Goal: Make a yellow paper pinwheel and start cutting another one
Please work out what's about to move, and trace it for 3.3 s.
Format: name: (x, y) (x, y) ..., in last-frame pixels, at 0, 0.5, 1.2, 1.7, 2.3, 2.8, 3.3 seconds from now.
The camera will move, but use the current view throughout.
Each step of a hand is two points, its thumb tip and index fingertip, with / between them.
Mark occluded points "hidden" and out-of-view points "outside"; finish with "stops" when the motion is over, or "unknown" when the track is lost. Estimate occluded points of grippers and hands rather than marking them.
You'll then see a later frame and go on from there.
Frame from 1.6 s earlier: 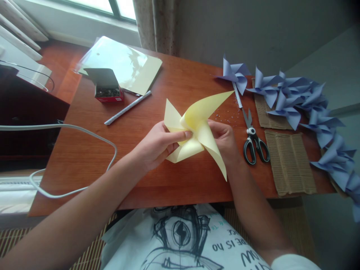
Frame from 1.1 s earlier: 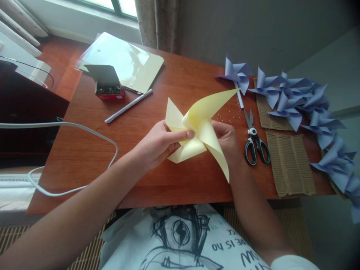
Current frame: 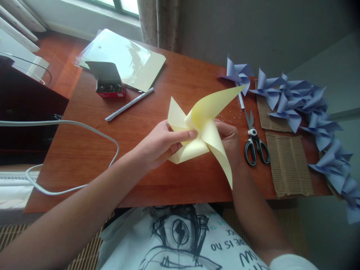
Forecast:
yellow paper pinwheel: (199, 133) (196, 129) (189, 122) (191, 123) (192, 123) (193, 122) (199, 125)
left hand: (201, 138)/(204, 126) (198, 132)/(200, 122) (192, 129)/(187, 118) (193, 129)/(189, 119) (196, 128)/(190, 119) (195, 127)/(189, 117) (198, 131)/(201, 120)
right hand: (200, 136)/(199, 132) (203, 132)/(201, 128) (198, 129)/(194, 129) (199, 128)/(196, 128) (199, 127)/(196, 127) (215, 121)/(211, 121) (203, 134)/(200, 128)

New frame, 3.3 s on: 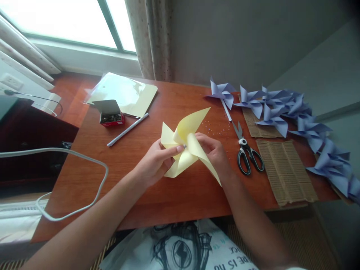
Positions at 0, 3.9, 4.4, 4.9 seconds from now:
yellow paper pinwheel: (186, 145) (191, 62) (194, 49) (195, 55)
right hand: (188, 153)/(187, 147) (189, 56)/(192, 81) (192, 56)/(190, 82) (199, 48)/(188, 70)

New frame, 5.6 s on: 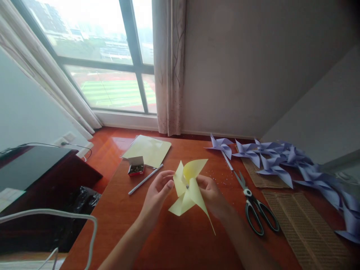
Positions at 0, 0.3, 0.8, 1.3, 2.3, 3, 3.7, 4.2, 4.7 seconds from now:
yellow paper pinwheel: (188, 187) (186, 188) (183, 196) (177, 207) (175, 189) (175, 192) (174, 197) stops
rolled pale paper stick: (145, 179) (145, 179) (145, 179) (145, 179) (209, 201) (206, 203) (203, 199) (198, 193) (197, 192)
left hand: (174, 180)/(174, 175) (182, 190)/(185, 180) (187, 197)/(188, 194) (181, 207)/(178, 202) (180, 190)/(178, 190) (182, 189)/(177, 190) (180, 192)/(175, 194) stops
right hand: (189, 188)/(184, 188) (186, 190)/(184, 189) (186, 197)/(187, 199) (166, 179)/(161, 174) (199, 186)/(193, 184) (193, 193)/(186, 190) (192, 198)/(183, 192) (193, 200)/(183, 193) (191, 202)/(183, 193)

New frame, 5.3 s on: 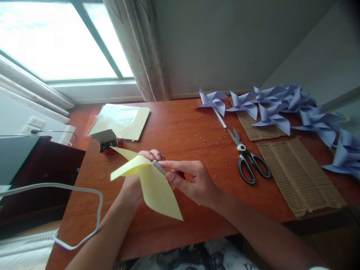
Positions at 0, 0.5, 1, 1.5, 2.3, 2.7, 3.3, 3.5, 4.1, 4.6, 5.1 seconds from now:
yellow paper pinwheel: (144, 170) (151, 158) (148, 149) (156, 154) (177, 160) (184, 163) (184, 162) (184, 162) (187, 162) (233, 153) (298, 158)
rolled pale paper stick: (162, 170) (182, 182) (180, 180) (178, 179) (194, 190) (199, 194) (199, 195) (199, 195) (199, 194) (234, 189) (285, 193)
left hand: (152, 167)/(151, 161) (158, 159)/(156, 153) (153, 154)/(152, 150) (159, 157)/(156, 151) (180, 169)/(175, 159) (186, 171)/(183, 160) (187, 172)/(184, 161) (187, 171)/(183, 161) (189, 170)/(185, 160) (189, 162)/(191, 163) (265, 178)/(260, 172)
right hand: (167, 178)/(158, 165) (167, 171)/(164, 167) (167, 171)/(163, 167) (208, 148)/(206, 144) (175, 167)/(178, 161) (182, 171)/(186, 166) (184, 167)/(193, 170) (185, 166)/(190, 169) (187, 166)/(189, 164) (237, 157)/(237, 149) (307, 161)/(308, 149)

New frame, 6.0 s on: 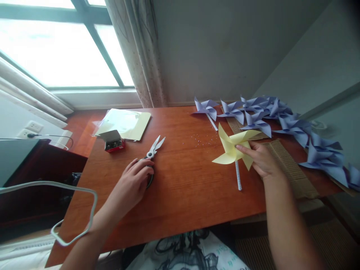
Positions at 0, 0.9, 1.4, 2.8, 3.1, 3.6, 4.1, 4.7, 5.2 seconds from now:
yellow paper pinwheel: (235, 147) (226, 142) stops
rolled pale paper stick: (237, 173) (236, 164) (236, 163) stops
black and white scissors: (150, 157) (134, 153) (134, 153) (132, 154) stops
left hand: (147, 177)/(154, 176) (134, 169)/(137, 168) (134, 169)/(138, 169) (185, 155)/(187, 162) (184, 157)/(185, 166) stops
right hand: (235, 146)/(235, 141) (226, 142)/(227, 134) (226, 141)/(230, 135) (176, 145)/(170, 151) (176, 150)/(170, 153) stops

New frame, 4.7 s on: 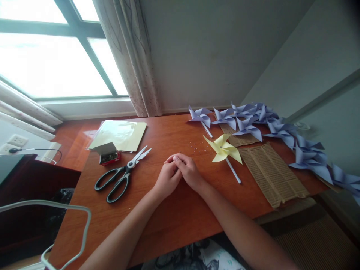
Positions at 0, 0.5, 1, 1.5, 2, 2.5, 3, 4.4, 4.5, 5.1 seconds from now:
rolled pale paper stick: (232, 169) (232, 169) (232, 169) (232, 169) (232, 169) (232, 169) (239, 180) (225, 175) stops
left hand: (182, 165)/(181, 175) (183, 168)/(182, 177) (183, 167)/(183, 176) (183, 168)/(183, 176) (191, 176)/(191, 181) (192, 174)/(191, 181) (190, 174)/(191, 180) (218, 160)/(218, 158) (218, 160)/(219, 157) (220, 158)/(218, 157)
right hand: (173, 157)/(168, 164) (175, 159)/(167, 165) (175, 158)/(168, 165) (175, 159)/(169, 166) (198, 176)/(191, 169) (226, 162)/(226, 148) (224, 155)/(221, 148) (216, 160)/(217, 156) (218, 157)/(218, 154) (220, 153)/(218, 155)

